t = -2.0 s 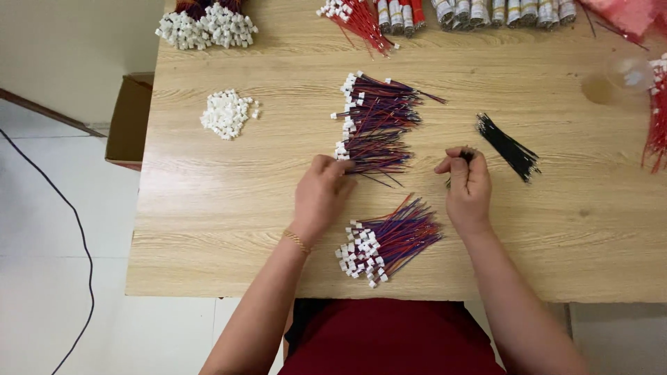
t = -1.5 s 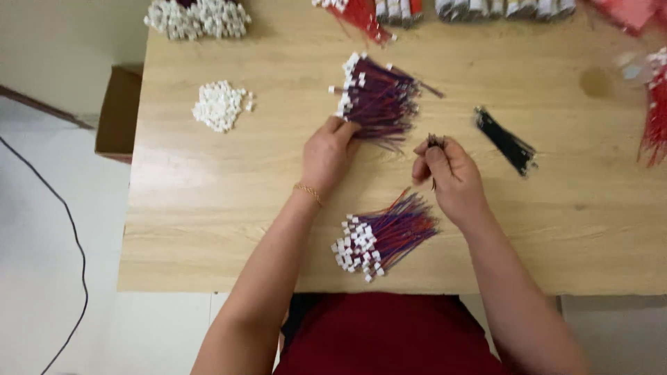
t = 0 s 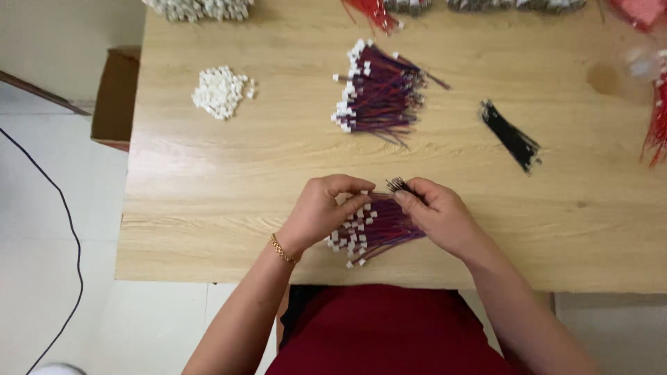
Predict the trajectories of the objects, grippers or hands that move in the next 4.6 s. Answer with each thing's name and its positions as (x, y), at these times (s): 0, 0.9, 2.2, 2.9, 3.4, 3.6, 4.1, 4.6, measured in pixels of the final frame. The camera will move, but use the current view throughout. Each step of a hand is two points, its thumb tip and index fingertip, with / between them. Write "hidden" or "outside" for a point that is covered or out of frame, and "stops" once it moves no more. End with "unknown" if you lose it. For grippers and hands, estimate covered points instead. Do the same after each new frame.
handful of black wires: (402, 189) (405, 159) (422, 137) (408, 158) (408, 160) (406, 163) (398, 168) (398, 173)
wire lead with white connector: (379, 194) (380, 166) (384, 149) (372, 142) stops
wire lead with white connector: hidden hidden hidden hidden hidden hidden (386, 199) (379, 175)
left hand: (367, 197)/(373, 187) (368, 162)/(377, 155) (361, 151)/(367, 141) (371, 209)/(369, 202) (379, 222)/(381, 205) (380, 229)/(377, 213) (375, 208)/(381, 198) (372, 175)/(373, 168)
right hand: (398, 191)/(398, 204) (387, 165)/(388, 164) (410, 137)/(408, 145) (405, 162)/(403, 175) (403, 162)/(400, 173) (400, 166)/(399, 178) (397, 176)/(395, 180) (387, 176)/(385, 176)

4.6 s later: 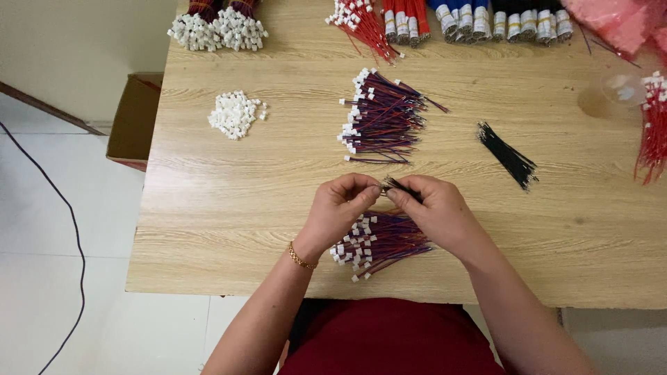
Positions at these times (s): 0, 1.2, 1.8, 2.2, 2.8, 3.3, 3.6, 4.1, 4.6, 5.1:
handful of black wires: (401, 189) (399, 183) (393, 183) (391, 185) (461, 144) (413, 171) (407, 177) (408, 187) (408, 178) (402, 181)
wire lead with white connector: (384, 191) (380, 187) (377, 185) (376, 190) (379, 162) stops
wire lead with white connector: hidden hidden hidden hidden hidden (394, 213) (393, 209) (383, 190) (378, 184) (377, 185)
left hand: (377, 191)/(377, 185) (371, 189)/(372, 176) (367, 186)/(370, 176) (370, 191)/(373, 182) (356, 167)/(360, 154) (378, 227)/(377, 219) (380, 221)/(381, 211) (375, 193)/(379, 184) (369, 186)/(374, 173) (366, 186)/(372, 177)
right hand: (391, 192)/(389, 192) (386, 186)/(392, 181) (379, 186)/(387, 180) (378, 192)/(384, 185) (446, 142)/(436, 146) (414, 176)/(412, 188) (406, 180)/(403, 191) (394, 191)/(396, 186) (390, 182)/(398, 183) (384, 185)/(389, 182)

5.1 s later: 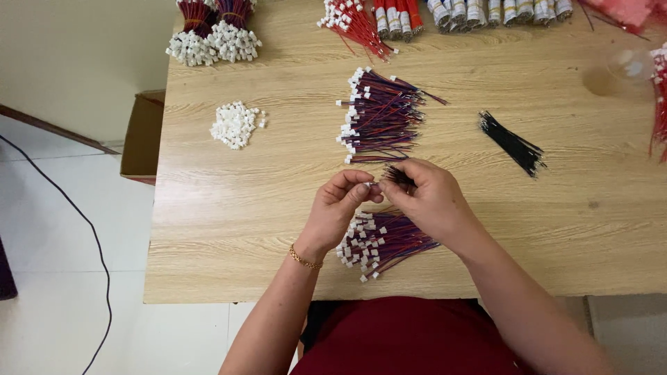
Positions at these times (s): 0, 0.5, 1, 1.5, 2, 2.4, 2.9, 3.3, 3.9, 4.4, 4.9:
handful of black wires: (400, 178) (393, 184) (430, 154) (410, 169) (398, 189) (395, 185) (391, 185) (391, 187) (390, 184) (386, 170) (412, 163)
wire lead with white connector: (376, 184) (375, 188) (384, 161) (377, 164) (377, 164) (377, 164) (377, 164) (377, 164) (377, 164) hidden hidden
wire lead with white connector: hidden hidden hidden (393, 209) (380, 192) (376, 191) (369, 186) (372, 187) (372, 188) (372, 177) (369, 160)
left hand: (365, 185)/(371, 176) (369, 192)/(374, 182) (365, 168)/(368, 158) (375, 222)/(371, 213) (373, 195)/(374, 185) (370, 192)/(371, 186) (359, 181)/(367, 181) (359, 182)/(368, 182) (360, 182)/(368, 183) (366, 175)/(369, 176) (383, 229)/(381, 215)
right hand: (383, 184)/(387, 180) (378, 187)/(382, 185) (419, 152)/(411, 152) (402, 173)/(404, 173) (387, 192)/(387, 193) (382, 190)/(385, 191) (378, 188)/(381, 183) (381, 191)/(383, 186) (378, 187)/(385, 186) (374, 177)/(384, 182) (411, 166)/(408, 173)

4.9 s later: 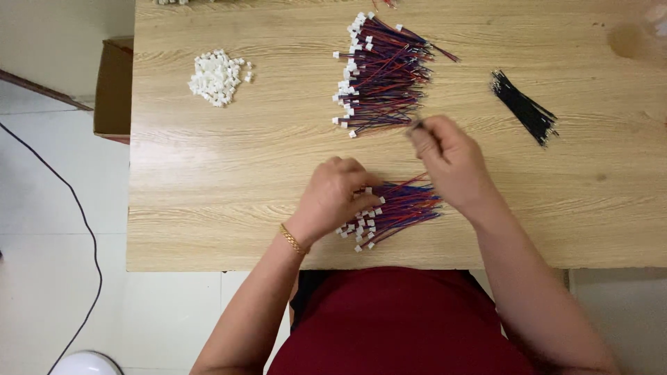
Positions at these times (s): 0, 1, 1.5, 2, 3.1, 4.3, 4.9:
handful of black wires: (418, 126) (401, 147) (394, 149) (406, 140) (388, 146) (404, 138) (401, 145)
wire lead with white connector: hidden (392, 179) (377, 154) (376, 147) (371, 152) hidden hidden
wire lead with white connector: hidden hidden hidden hidden hidden (378, 179) (371, 151)
left hand: (381, 198)/(380, 183) (381, 185)/(384, 173) (375, 156)/(377, 149) (364, 149)/(367, 138) (363, 153)/(366, 143) (360, 172)/(361, 169) (354, 143)/(363, 137)
right hand: (417, 129)/(412, 137) (397, 153)/(397, 152) (385, 157)/(386, 153) (385, 144)/(389, 141) (374, 154)/(380, 144) (393, 142)/(390, 143) (384, 150)/(386, 151)

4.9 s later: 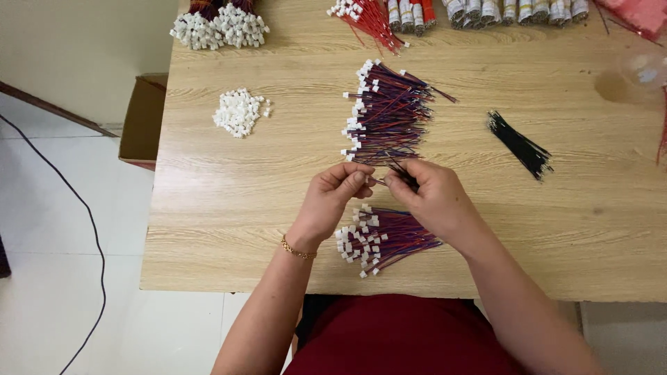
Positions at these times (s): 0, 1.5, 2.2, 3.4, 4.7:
handful of black wires: (405, 176) (414, 146) (405, 173) (404, 173) (398, 178)
wire lead with white connector: (378, 181) (388, 161) (381, 165) hidden hidden
wire lead with white connector: hidden hidden (385, 208) (376, 179) (376, 183)
left hand: (362, 173)/(371, 168) (370, 161)/(374, 155) (362, 215)/(363, 208) (359, 174)/(368, 168) (364, 178)/(373, 174)
right hand: (390, 180)/(392, 181) (405, 148)/(406, 150) (401, 180)/(398, 179) (386, 178)/(389, 172) (381, 180)/(384, 181)

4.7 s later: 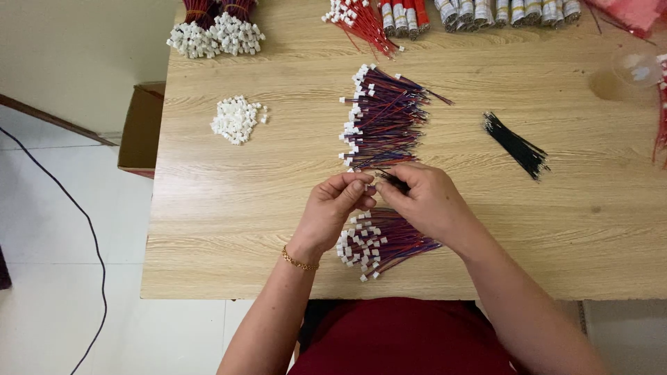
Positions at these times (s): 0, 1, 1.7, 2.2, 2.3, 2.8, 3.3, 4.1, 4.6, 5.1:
handful of black wires: (395, 181) (391, 173) (399, 186) (406, 185) (406, 188) (421, 181) (399, 175) (400, 178) (395, 179) (396, 182)
wire lead with white connector: (373, 186) (376, 173) (376, 172) hidden hidden hidden hidden hidden hidden hidden
wire lead with white connector: hidden hidden (381, 208) (374, 189) (374, 187) (384, 186) (372, 178) (375, 181) (369, 185) (370, 189)
left hand: (362, 182)/(370, 177) (368, 176)/(372, 171) (364, 210)/(366, 203) (357, 196)/(364, 189) (360, 194)/(369, 185) (364, 185)/(366, 173) (359, 178)/(364, 167) (363, 181)/(368, 172) (359, 184)/(364, 175) (358, 190)/(363, 179)
right hand: (378, 184)/(381, 184) (380, 177)/(379, 176) (392, 190)/(393, 188) (386, 190)/(386, 186) (384, 190)/(384, 183) (398, 183)/(401, 181) (380, 182)/(384, 178) (381, 182)/(386, 178) (379, 187)/(383, 183) (377, 191)/(382, 187)

